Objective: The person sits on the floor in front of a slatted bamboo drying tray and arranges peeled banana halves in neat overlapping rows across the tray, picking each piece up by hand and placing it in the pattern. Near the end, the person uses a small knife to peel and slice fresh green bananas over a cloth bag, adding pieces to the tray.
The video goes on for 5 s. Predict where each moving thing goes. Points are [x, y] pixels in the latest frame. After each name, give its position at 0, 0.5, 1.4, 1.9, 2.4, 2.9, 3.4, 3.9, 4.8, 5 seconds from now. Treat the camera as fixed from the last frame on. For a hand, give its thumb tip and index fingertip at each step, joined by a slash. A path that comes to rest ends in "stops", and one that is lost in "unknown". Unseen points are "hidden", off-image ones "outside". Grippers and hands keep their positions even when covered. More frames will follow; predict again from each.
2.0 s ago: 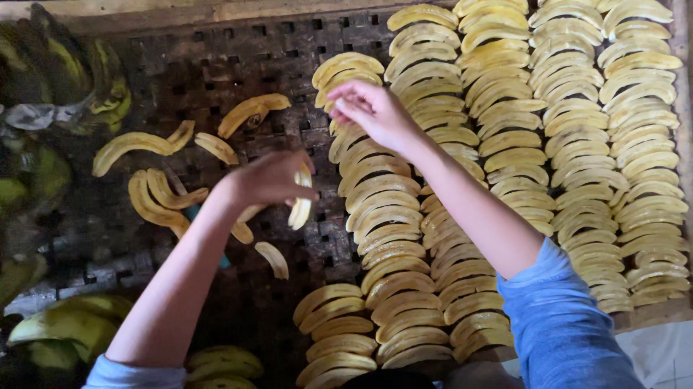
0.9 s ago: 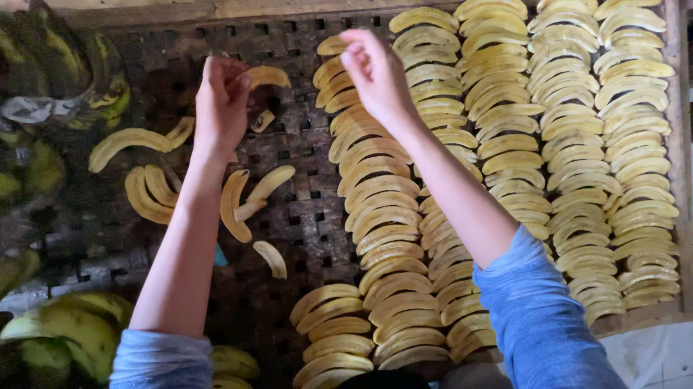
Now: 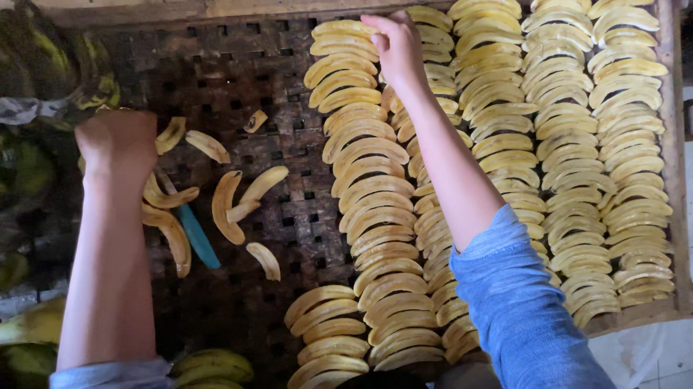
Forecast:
long peeled banana slice: [82, 162] [139, 160] [305, 153] [305, 153] [305, 153] [305, 153] [305, 153] [318, 143] [311, 279] [310, 283]
short banana slice: [208, 146] [208, 146] [239, 127] [231, 110] [244, 88] [287, 48] [325, 12] [313, 20] stops
small banana scrap: [256, 121] [256, 121] [256, 121] [313, 70] [371, 18] stops
broken banana slice: [264, 260] [264, 260] [264, 260] [264, 260] [264, 260] [264, 260] [264, 260] [264, 260] [277, 253] [277, 255]
left hand: [133, 137]/[139, 137] [222, 95]/[214, 84] [257, 143]/[237, 116] [233, 98]/[220, 88] [233, 87]/[232, 68] [278, 95]/[277, 85] [323, 147]/[303, 121] [339, 149]/[327, 126] [273, 256]/[276, 223] [273, 254]/[277, 228]
right hand: [374, 32]/[364, 12] [266, 109]/[265, 77] [284, 118]/[267, 103] [312, 54]/[305, 42] [389, 6]/[382, 2] [300, 82]/[289, 87] outside [356, 80]/[359, 51] [335, 256]/[331, 246] [339, 255]/[337, 248]

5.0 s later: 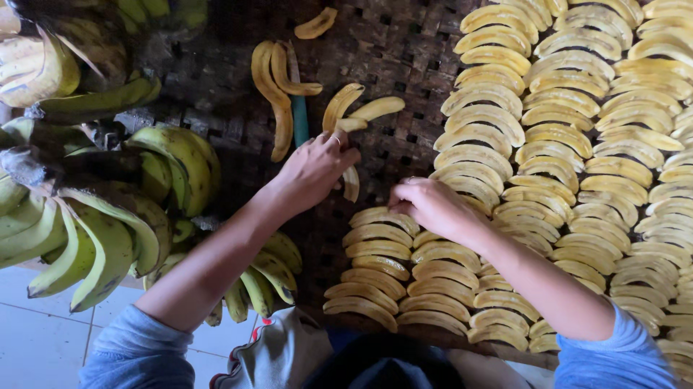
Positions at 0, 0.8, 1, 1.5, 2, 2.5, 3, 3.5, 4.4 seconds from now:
long peeled banana slice: [381, 216] [365, 208] stops
broken banana slice: [351, 182] [316, 152] [302, 138] [306, 137] [285, 87] [254, 78] [257, 87] [283, 95] [279, 94]
curved banana slice: [337, 106] [329, 118] [330, 139] [375, 187] [360, 193] stops
curved banana slice: [260, 70] [260, 70] [260, 70] [260, 70] [260, 70] [259, 55] [321, 116] [384, 178] [343, 174]
left hand: [337, 182]/[352, 160] [307, 157]/[301, 138] [294, 143]/[285, 129] [301, 140]/[289, 131] [280, 95]/[273, 89] [241, 80]/[234, 73] [248, 87]/[239, 86] [279, 95]/[271, 88] [280, 91]/[274, 85]
right hand: [393, 209]/[393, 203] [361, 115]/[346, 96] [347, 126]/[331, 121] [392, 202]/[389, 187] [351, 143]/[349, 131] [270, 82]/[276, 37] [261, 99]/[267, 84] [409, 187]/[407, 173] [259, 102]/[260, 100]

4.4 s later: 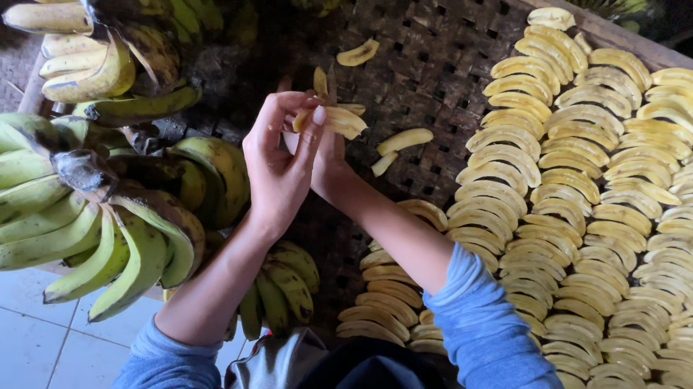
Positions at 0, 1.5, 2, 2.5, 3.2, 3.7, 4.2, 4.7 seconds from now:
broken banana slice: [334, 120] [335, 125] [339, 126] [339, 127] [361, 141] stops
peeled banana slice: [405, 139] [405, 139] [405, 139] [405, 139] [405, 139] [417, 142] [429, 145] [429, 161]
long peeled banana slice: [325, 150] [325, 150] hidden hidden [422, 179] stops
left hand: [321, 113]/[314, 106] [326, 117]/[319, 112] [331, 118]/[322, 110] [328, 120]/[321, 112] [357, 142]/[349, 129] stops
right hand: [281, 116]/[280, 114] [354, 154]/[359, 147] [304, 177]/[287, 149] [353, 157]/[346, 150] [452, 188]/[444, 176] [406, 159]/[384, 129] [440, 161]/[437, 152] [441, 170]/[434, 153]

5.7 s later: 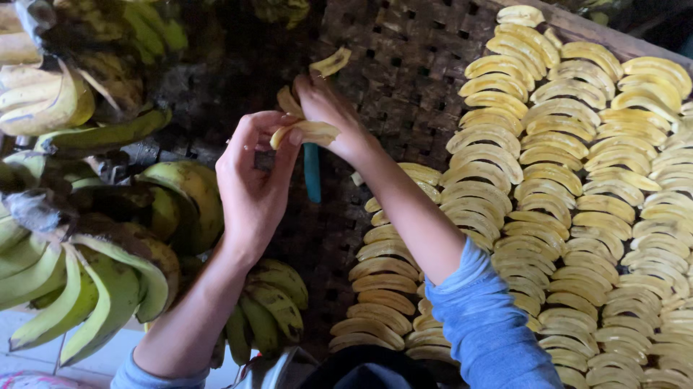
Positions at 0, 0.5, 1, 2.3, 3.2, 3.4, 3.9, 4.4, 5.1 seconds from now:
short banana slice: [331, 63] [331, 63] [331, 63] [305, 67] [340, 179] [331, 180] [333, 178] [541, 242] [581, 326]
broken banana slice: [306, 132] [294, 139] [297, 145] hidden hidden hidden hidden hidden hidden
small banana piece: [357, 178] [357, 178] [357, 178] [357, 178] hidden hidden [353, 181] [539, 252] [591, 361]
curved banana slice: [288, 102] [367, 126] [410, 157] [426, 158] stops
left hand: [296, 133]/[289, 122] [281, 140]/[273, 129] [283, 143]/[275, 135] [304, 155]/[301, 136] [309, 156]/[305, 141] [307, 156]/[305, 143] [300, 139]/[296, 130] [292, 109]/[289, 103] outside
right hand: [290, 109]/[303, 90] [362, 128]/[361, 115] [415, 152]/[416, 146] [311, 81]/[310, 52] [356, 184]/[344, 168] [337, 172]/[331, 160] [345, 186]/[326, 168] [506, 251]/[511, 230] [546, 313]/[546, 284]

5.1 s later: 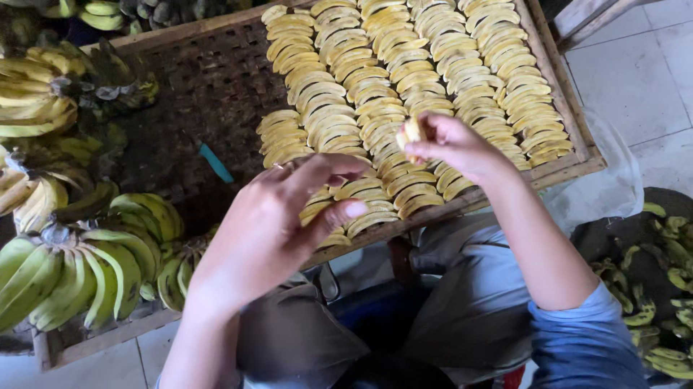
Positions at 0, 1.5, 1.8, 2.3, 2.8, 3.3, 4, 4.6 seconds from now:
white sack with green lettering: [590, 189] [590, 189] [590, 189] [551, 207] [534, 227] [503, 234] [485, 245] [492, 243]
left hand: [359, 208]/[354, 169] [366, 152]/[356, 141] [350, 165]/[343, 156] [328, 188]/[322, 179] [320, 181]/[315, 172] [302, 176]/[298, 167] [281, 222]/[276, 211] [282, 245]/[277, 234]
right hand: [411, 150]/[404, 136] [327, 201]/[323, 191] [373, 134]/[371, 120] [548, 216]/[572, 234] [445, 242]/[445, 251] [544, 243]/[555, 256] [496, 275]/[497, 278] [481, 273]/[479, 278]

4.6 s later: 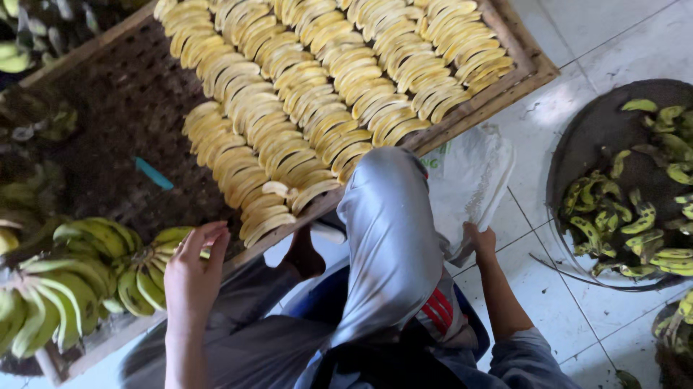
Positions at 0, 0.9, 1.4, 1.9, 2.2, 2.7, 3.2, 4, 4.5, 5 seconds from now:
white sack with green lettering: [468, 184] [474, 186] [471, 199] [467, 201] [448, 165] [439, 163] [343, 230] [294, 291] [333, 274] [323, 273]
left hand: [227, 237]/[221, 227] [263, 229]/[260, 218] [296, 211]/[296, 200] [335, 226]/[335, 217] [361, 202]/[358, 185] [378, 169]/[365, 132] [260, 253]/[254, 228] [336, 302]/[337, 297] [359, 248]/[347, 227] [312, 275]/[290, 281]
right hand: [464, 216]/[465, 221] [460, 232]/[457, 235] [461, 236]/[462, 246] [494, 230]/[492, 231] [469, 148]/[460, 146] [389, 125]/[380, 128] [404, 197]/[384, 177] [355, 220]/[312, 228] [399, 172]/[380, 162] [469, 245]/[468, 243]

